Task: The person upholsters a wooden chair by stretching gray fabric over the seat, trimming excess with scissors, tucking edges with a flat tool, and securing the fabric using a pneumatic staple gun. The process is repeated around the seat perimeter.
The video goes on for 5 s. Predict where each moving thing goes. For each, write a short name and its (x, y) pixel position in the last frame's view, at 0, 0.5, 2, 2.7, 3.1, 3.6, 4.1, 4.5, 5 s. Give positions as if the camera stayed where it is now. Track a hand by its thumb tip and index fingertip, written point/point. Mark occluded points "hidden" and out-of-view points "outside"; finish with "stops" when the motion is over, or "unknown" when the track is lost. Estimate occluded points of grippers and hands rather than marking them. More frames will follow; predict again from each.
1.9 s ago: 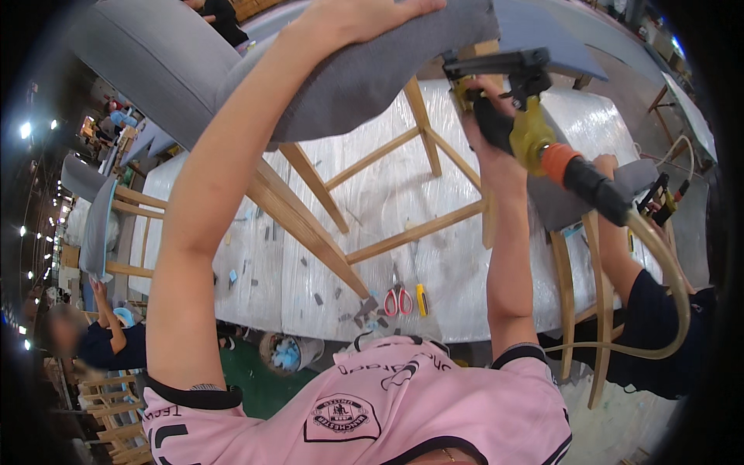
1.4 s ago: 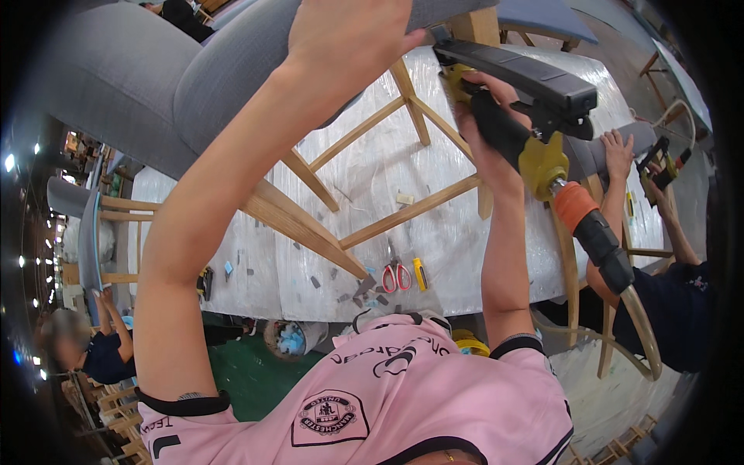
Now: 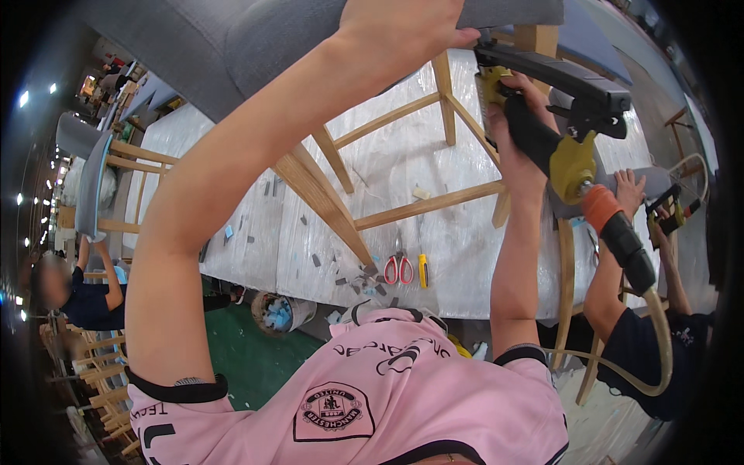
yellow and black pneumatic staple gun: (546, 119) (536, 127) (520, 122) (504, 126) (507, 131) (503, 126) (498, 127) (478, 166) (462, 161)
left hand: (465, 26)/outside (455, 16)/outside (428, 25)/outside (422, 25)/outside (422, 14)/outside outside (395, 39)/outside (397, 53)/outside (393, 51)/outside
right hand: (492, 106)/(503, 78) (482, 119)/(492, 88) (459, 107)/(471, 80) (453, 121)/(458, 88) (452, 127)/(461, 100) (451, 125)/(456, 96) (445, 120)/(449, 93) (430, 140)/(438, 115) (430, 148)/(434, 118)

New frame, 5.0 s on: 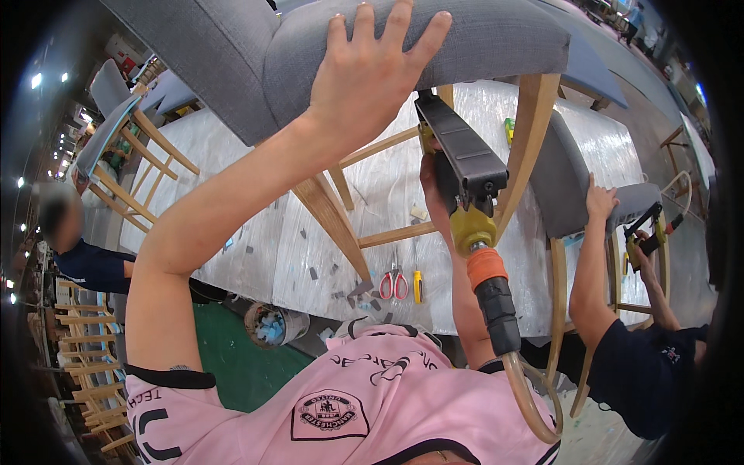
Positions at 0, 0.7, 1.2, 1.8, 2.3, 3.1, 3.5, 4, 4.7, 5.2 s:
yellow and black pneumatic staple gun: (463, 172) (437, 138) (420, 159) (412, 169) (425, 152) (385, 159) (370, 157) (366, 154) (338, 167) (341, 182)
left hand: (406, 70)/(430, 9) (396, 53)/outside (383, 61)/outside (382, 58)/outside (376, 60)/outside (354, 47)/outside (345, 54)/outside (345, 66)/outside (332, 58)/(357, 7) (339, 88)/(341, 13)
right hand: (434, 160)/(439, 132) (429, 140)/(432, 115) (406, 150)/(422, 109) (394, 158)/(408, 130) (417, 143)/(422, 119) (389, 151)/(394, 127) (389, 153)/(392, 110) (377, 145)/(377, 125) (358, 162)/(364, 130) (364, 163)/(369, 144)

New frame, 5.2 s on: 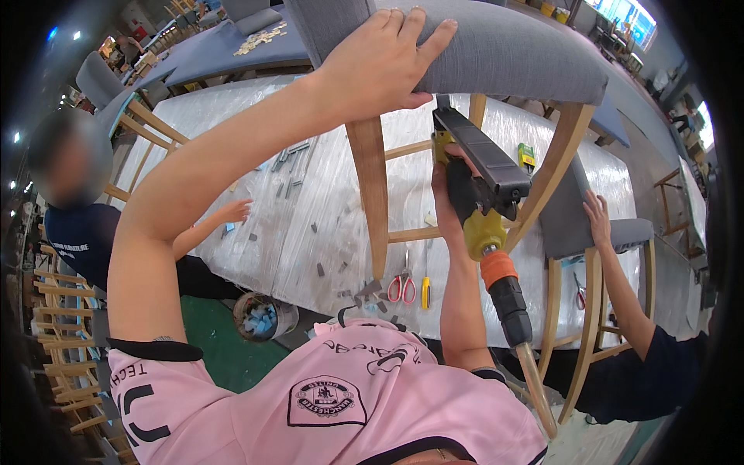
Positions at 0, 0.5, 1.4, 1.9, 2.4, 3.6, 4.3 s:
wooden chair with gray upholstery: (448, 72) (448, 72) (448, 72) (437, 57) (439, 43) (475, 106) (496, 103)
yellow and black pneumatic staple gun: (477, 184) (468, 173) (487, 214) (488, 303) (468, 304) stops
left hand: (422, 91)/(453, 26) (387, 91)/(456, 32) (381, 75)/(355, 8) (385, 110)/(353, 89) (380, 109)/(344, 86) (410, 176)/(377, 143) outside
right hand: (437, 167)/(447, 150) (424, 163)/(433, 146) (445, 205)/(466, 180) (482, 292)/(473, 294) (465, 258)/(462, 256) (526, 39)/(527, 30) (563, 96)/(571, 65)

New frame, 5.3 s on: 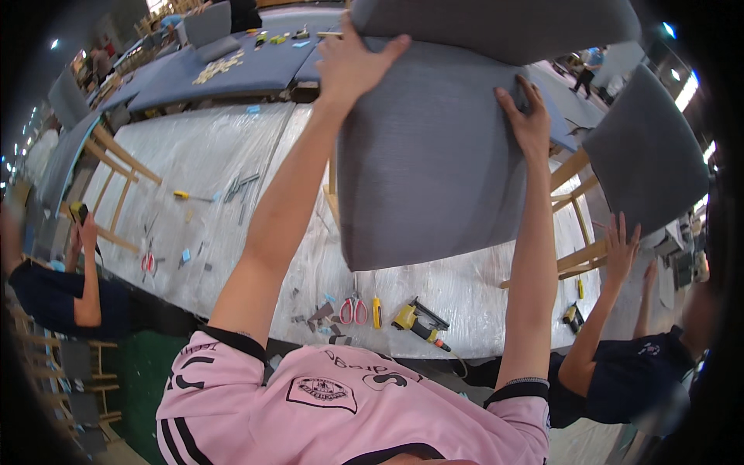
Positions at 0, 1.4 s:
wooden chair with gray upholstery: (430, 145) (315, 43)
left hand: (409, 47)/(339, 20) (291, 23)/(272, 4)
right hand: (496, 93)/(519, 77) (404, 66)/(429, 38)

